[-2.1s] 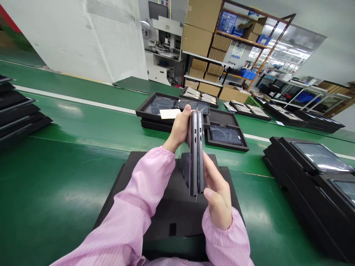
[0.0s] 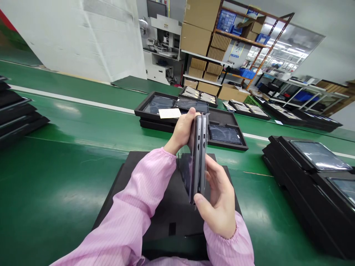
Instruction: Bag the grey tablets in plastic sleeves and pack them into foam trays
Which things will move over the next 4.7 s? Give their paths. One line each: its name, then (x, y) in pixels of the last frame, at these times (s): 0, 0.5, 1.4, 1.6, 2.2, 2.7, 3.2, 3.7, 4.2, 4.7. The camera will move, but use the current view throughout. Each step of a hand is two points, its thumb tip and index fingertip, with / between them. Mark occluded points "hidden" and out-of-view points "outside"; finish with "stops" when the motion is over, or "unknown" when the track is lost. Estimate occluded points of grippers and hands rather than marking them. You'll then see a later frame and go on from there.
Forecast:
grey tablet in clear plastic: (202, 157) (200, 160) (201, 161) (201, 161) (201, 159) (202, 158) (202, 159) (205, 166) (209, 177) (211, 184)
grey tablet in clear plastic: (195, 158) (193, 161) (194, 162) (195, 162) (194, 160) (195, 159) (195, 159) (198, 166) (201, 176) (203, 183)
left hand: (192, 97)/(194, 129) (190, 99)/(194, 130) (195, 103)/(193, 130) (194, 102)/(192, 130) (194, 100)/(194, 128) (191, 97)/(194, 128) (191, 96)/(190, 128) (201, 100)/(195, 133) (213, 114)/(206, 142) (220, 121)/(208, 148)
right hand: (192, 192)/(201, 156) (199, 189)/(201, 159) (202, 186)/(202, 159) (199, 189)/(202, 159) (195, 199)/(203, 157) (197, 198)/(204, 157) (198, 199)/(202, 158) (204, 189)/(204, 166) (207, 187)/(208, 172) (208, 187)/(210, 171)

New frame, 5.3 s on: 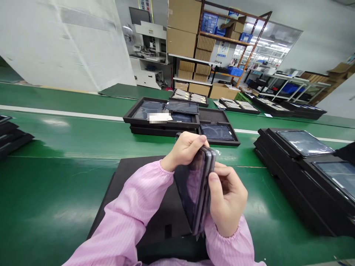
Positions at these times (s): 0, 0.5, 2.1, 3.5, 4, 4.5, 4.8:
grey tablet in clear plastic: (205, 188) (197, 189) (200, 177) (181, 157) (182, 157) (183, 159) (184, 162)
grey tablet in clear plastic: (194, 186) (188, 188) (190, 178) (176, 158) (177, 158) (178, 160) (179, 163)
left hand: (212, 135)/(205, 156) (207, 132)/(199, 154) (171, 127)/(179, 137) (170, 107)/(177, 115) (173, 107)/(177, 117) (171, 107)/(181, 117) (173, 107)/(182, 119)
right hand: (208, 173)/(206, 175) (205, 178)/(198, 170) (195, 190)/(192, 168) (187, 190)/(173, 169) (185, 201)/(177, 170) (190, 204)/(180, 174) (189, 192)/(183, 170)

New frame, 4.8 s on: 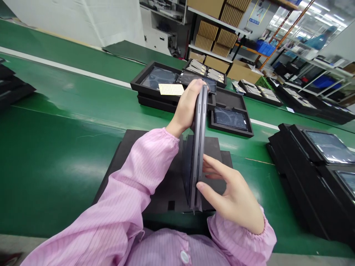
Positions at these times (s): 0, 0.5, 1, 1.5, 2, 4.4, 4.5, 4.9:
grey tablet in clear plastic: (201, 146) (202, 151) (203, 154) (204, 154) (205, 155) (198, 163) stops
grey tablet in clear plastic: (195, 146) (195, 150) (196, 154) (197, 154) (199, 154) (188, 163) stops
left hand: (199, 73)/(205, 94) (200, 71)/(209, 95) (207, 74)/(213, 98) (210, 75)/(214, 98) (211, 73)/(214, 98) unknown
right hand: (202, 181)/(197, 154) (201, 178)/(196, 154) (203, 175)/(196, 152) (208, 173)/(196, 155) (210, 173)/(198, 152) unknown

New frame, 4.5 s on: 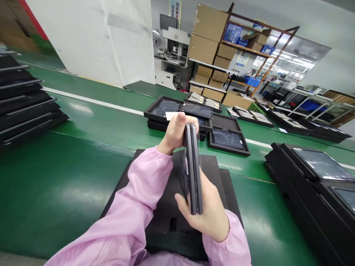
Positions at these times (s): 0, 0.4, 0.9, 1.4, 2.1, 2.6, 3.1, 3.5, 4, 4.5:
grey tablet in clear plastic: (197, 169) (197, 170) (196, 168) (201, 168) (199, 166) (200, 167) (198, 168) (198, 168) (198, 169) (202, 184)
grey tablet in clear plastic: (190, 169) (190, 170) (190, 168) (194, 169) (193, 166) (193, 167) (191, 168) (191, 168) (191, 169) (195, 184)
left hand: (178, 109)/(193, 140) (175, 109)/(194, 139) (190, 96)/(196, 132) (188, 95)/(198, 134) (193, 95)/(198, 129) (192, 96)/(199, 132) (188, 103)/(197, 135) (190, 105)/(197, 135) (187, 105)/(197, 138) (199, 115)/(202, 151)

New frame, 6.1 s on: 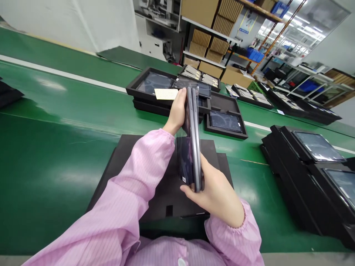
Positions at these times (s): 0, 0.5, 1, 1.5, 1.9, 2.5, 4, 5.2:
grey tablet in clear plastic: (196, 139) (195, 139) (196, 140) (200, 150) (203, 148) (209, 155) (263, 211) (163, 167)
grey tablet in clear plastic: (190, 140) (189, 139) (190, 140) (191, 149) (193, 147) (198, 154) (224, 195) hidden
right hand: (186, 186)/(189, 146) (188, 195)/(186, 146) (187, 193)/(186, 151) (203, 176)/(190, 162) (200, 174)/(191, 157) (202, 160)/(199, 135) (249, 162)/(249, 162) (190, 160)/(194, 164)

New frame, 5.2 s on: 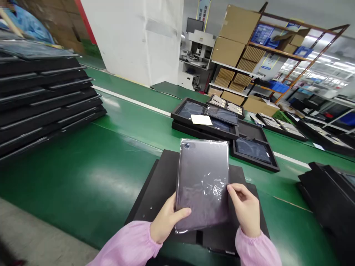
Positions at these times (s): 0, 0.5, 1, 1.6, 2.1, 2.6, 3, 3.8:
grey tablet in clear plastic: (204, 185) (205, 182) (205, 178) (205, 193) (266, 203) (232, 200) (229, 200) (229, 200)
grey tablet in clear plastic: hidden hidden hidden hidden (164, 182) (171, 184) (178, 186) (182, 187)
left hand: (192, 208)/(192, 189) (192, 208)/(193, 196) (192, 210)/(191, 200) (195, 212)/(190, 201) (156, 200)/(152, 197) unknown

